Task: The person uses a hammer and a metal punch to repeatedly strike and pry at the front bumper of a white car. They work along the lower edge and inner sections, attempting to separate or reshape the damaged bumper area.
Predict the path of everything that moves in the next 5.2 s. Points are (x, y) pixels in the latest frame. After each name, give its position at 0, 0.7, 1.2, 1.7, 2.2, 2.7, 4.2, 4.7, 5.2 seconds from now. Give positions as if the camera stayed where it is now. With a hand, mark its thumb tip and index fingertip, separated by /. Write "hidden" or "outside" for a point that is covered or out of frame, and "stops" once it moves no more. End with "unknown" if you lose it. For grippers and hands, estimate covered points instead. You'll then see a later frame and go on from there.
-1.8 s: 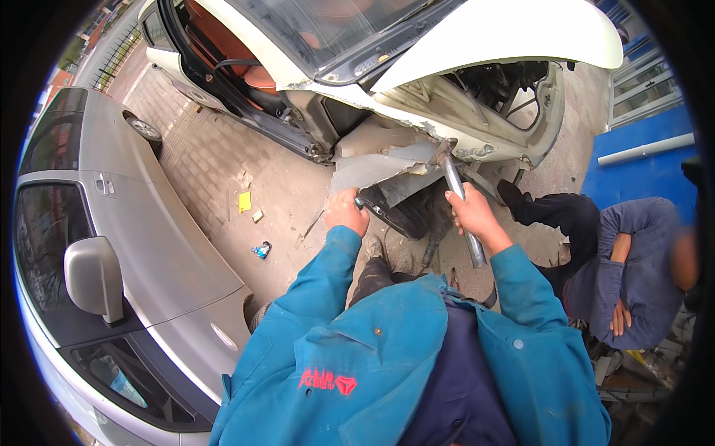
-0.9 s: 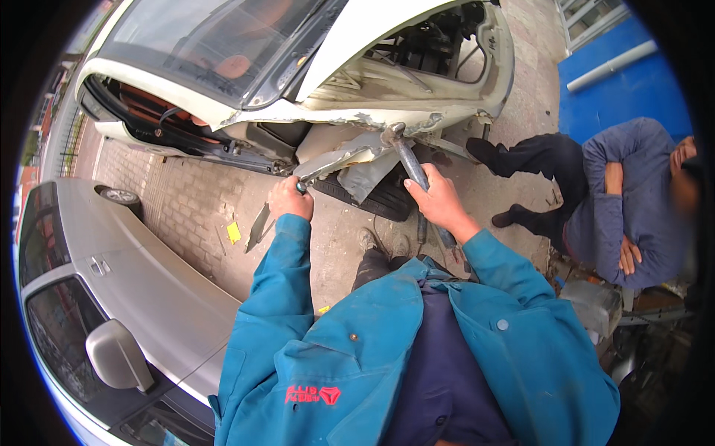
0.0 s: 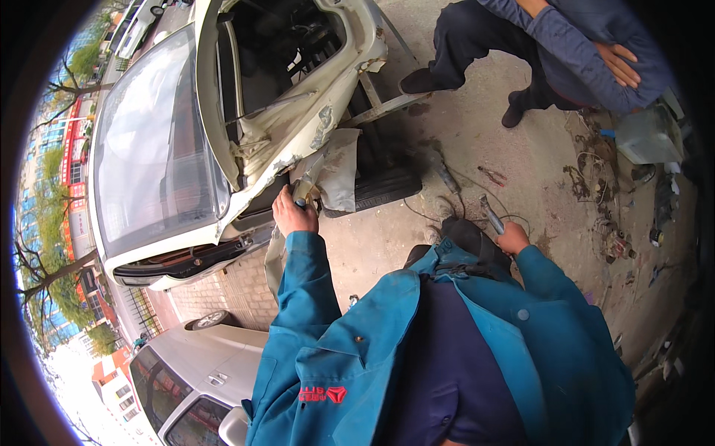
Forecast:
steel hammer with dark grip: (495, 221) (509, 248) (495, 205) (466, 176) (466, 143) hidden hidden hidden hidden
black-handled screwdriver punch: (299, 201) (297, 190) (302, 191) (297, 202) (282, 209) (267, 206) (266, 196) (271, 199) (281, 202)
torn white fender panel: (305, 185) (303, 181) (305, 182) (306, 192) (301, 197) (292, 192) (287, 183) (289, 184) (297, 183)
left hand: (303, 205)/(286, 186) (302, 194)/(291, 189) (308, 195)/(296, 191) (301, 202)/(293, 200) (286, 205)/(281, 203) (277, 205)/(265, 204) (276, 202)/(255, 192) (280, 203)/(264, 195) (289, 207)/(269, 200)
right hand: (498, 239)/(502, 236) (506, 265)/(513, 264) (495, 223)/(501, 221) (472, 185)/(478, 184) (470, 149)/(473, 147) (460, 145)/(461, 143) (309, 127)/(303, 123) (312, 126)/(303, 124) (322, 126)/(310, 125)

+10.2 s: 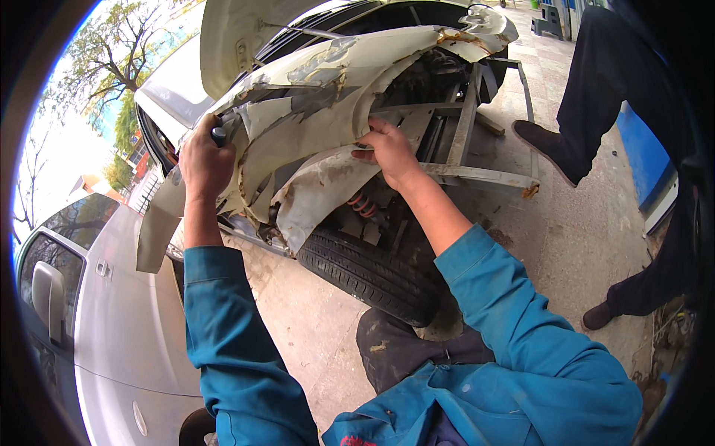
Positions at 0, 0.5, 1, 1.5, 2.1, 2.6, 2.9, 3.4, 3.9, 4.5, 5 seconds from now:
steel hammer with dark grip: hidden hidden hidden hidden hidden hidden hidden hidden hidden (548, 289) (528, 295)
black-handled screwdriver punch: (219, 134) (219, 133) (220, 131) (220, 130) (220, 133) (220, 139) (197, 138) (162, 139) (189, 147) (230, 166) (261, 132)
torn white fender panel: (268, 143) (267, 142) (267, 139) (270, 138) (267, 140) (266, 143) (261, 141) (252, 123) (234, 157) stops
left hand: (223, 140)/(220, 123) (222, 140)/(220, 124) (223, 140)/(221, 122) (223, 137)/(220, 122) (224, 139)/(220, 123) (222, 143)/(219, 128) (210, 141)/(204, 125) (181, 138)/(170, 129) (197, 147)/(197, 116) (124, 267)/(169, 219) (177, 220)/(222, 160)
right hand: (362, 135)/(352, 124) (362, 135)/(352, 122) (365, 136)/(355, 125) (363, 138)/(353, 125) (364, 136)/(353, 125) (427, 186)/(416, 175) (530, 281)/(528, 280) (510, 335)/(514, 335) (510, 321)/(515, 320) (540, 307)/(543, 309) (514, 298)/(526, 296)

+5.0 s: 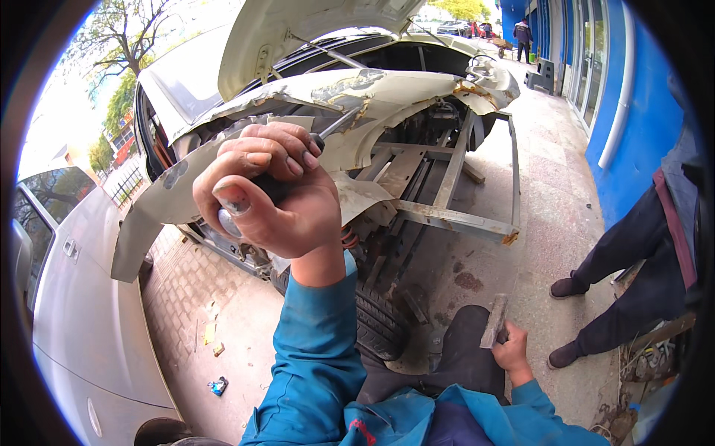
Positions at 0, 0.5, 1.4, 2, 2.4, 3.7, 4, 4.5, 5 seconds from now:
steel hammer with dark grip: (500, 333) (494, 328) (399, 337) (381, 378) (392, 357) (402, 330) (421, 305) (448, 291) (553, 277)
black-handled screwdriver punch: (314, 144) (347, 162) (365, 203) (363, 198) (361, 170) (303, 134) (305, 114) (314, 9) outside
left hand: (198, 214)/(262, 161) (358, 221)/(353, 180) (396, 207)/(385, 216) (386, 206)/(379, 215) (388, 185)/(378, 189) (297, 126)/(303, 129) (312, 94)/(315, 95) outside/(294, 2) outside
right hand: (486, 336)/(498, 334) (480, 331)/(493, 329) (391, 350)/(407, 315) (385, 366)/(390, 354) (386, 356)/(403, 336) (385, 350)/(398, 316) (406, 315)/(409, 315) (428, 303)/(422, 299) (529, 292)/(538, 309)

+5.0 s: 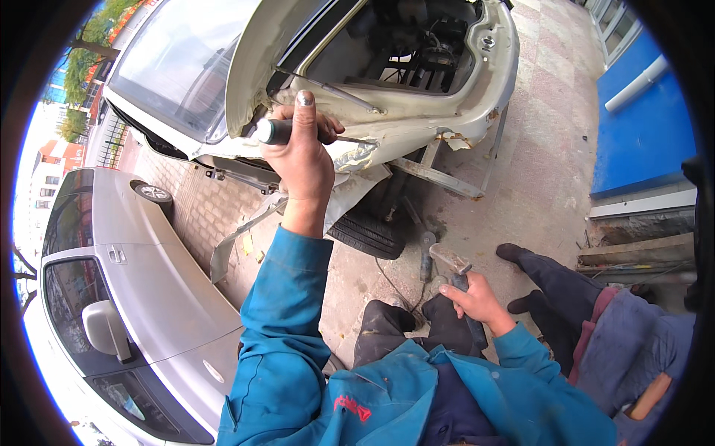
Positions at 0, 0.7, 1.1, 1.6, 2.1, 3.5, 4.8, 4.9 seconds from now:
steel hammer with dark grip: (460, 281) (486, 277) (481, 255) (527, 158) (478, 51) (524, 82) (577, 145) (574, 132)
black-handled screwdriver punch: (313, 135) (320, 129) (331, 127) (396, 107) (388, 81) (450, 127) (449, 152) (472, 146)
left hand: (303, 95)/(309, 120) (331, 95)/(336, 119) (351, 93)/(353, 119) (404, 72)/(396, 100) (391, 59)/(388, 80) (452, 102)/(441, 120) (455, 139)/(448, 142) (471, 140)/(465, 138)
right hand: (441, 289)/(449, 292) (464, 287)/(471, 287) (457, 266)/(466, 263) (508, 173)/(508, 175) (463, 58)/(461, 65) (506, 93)/(501, 97) (555, 161)/(542, 141) (560, 149)/(545, 135)

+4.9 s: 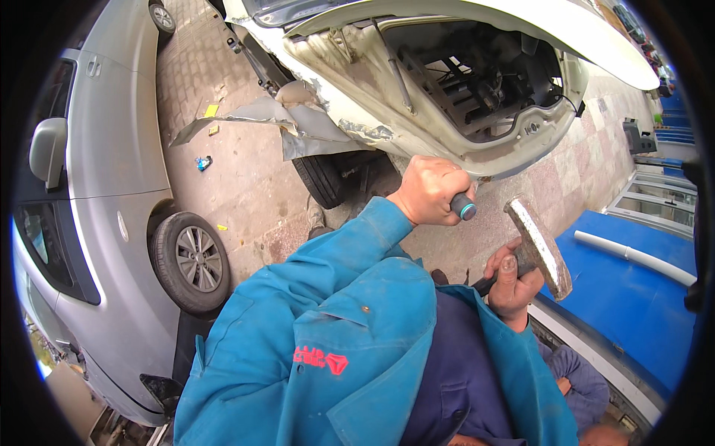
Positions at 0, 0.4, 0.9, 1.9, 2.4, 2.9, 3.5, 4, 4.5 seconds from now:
steel hammer with dark grip: (524, 258) (509, 261) (501, 261) (489, 251) (493, 240) (502, 268) (512, 284) (481, 270) (435, 280)
black-handled screwdriver punch: (456, 202) (450, 191) (447, 192) (448, 191) (432, 182) (443, 200) (444, 190) (418, 203) (341, 131)
left hand: (459, 196)/(457, 194) (458, 184)/(452, 184) (453, 189)/(451, 188) (454, 187)/(452, 185) (444, 178)/(438, 178) (456, 191)/(445, 191) (455, 187)/(447, 185) (436, 200)/(425, 203) (374, 127)/(363, 128)
right hand: (506, 259)/(506, 240) (489, 261)/(485, 248) (480, 261)/(480, 246) (467, 252)/(468, 242) (471, 247)/(478, 235) (481, 264)/(476, 260) (486, 283)/(496, 258) (457, 267)/(463, 256) (416, 273)/(429, 259)

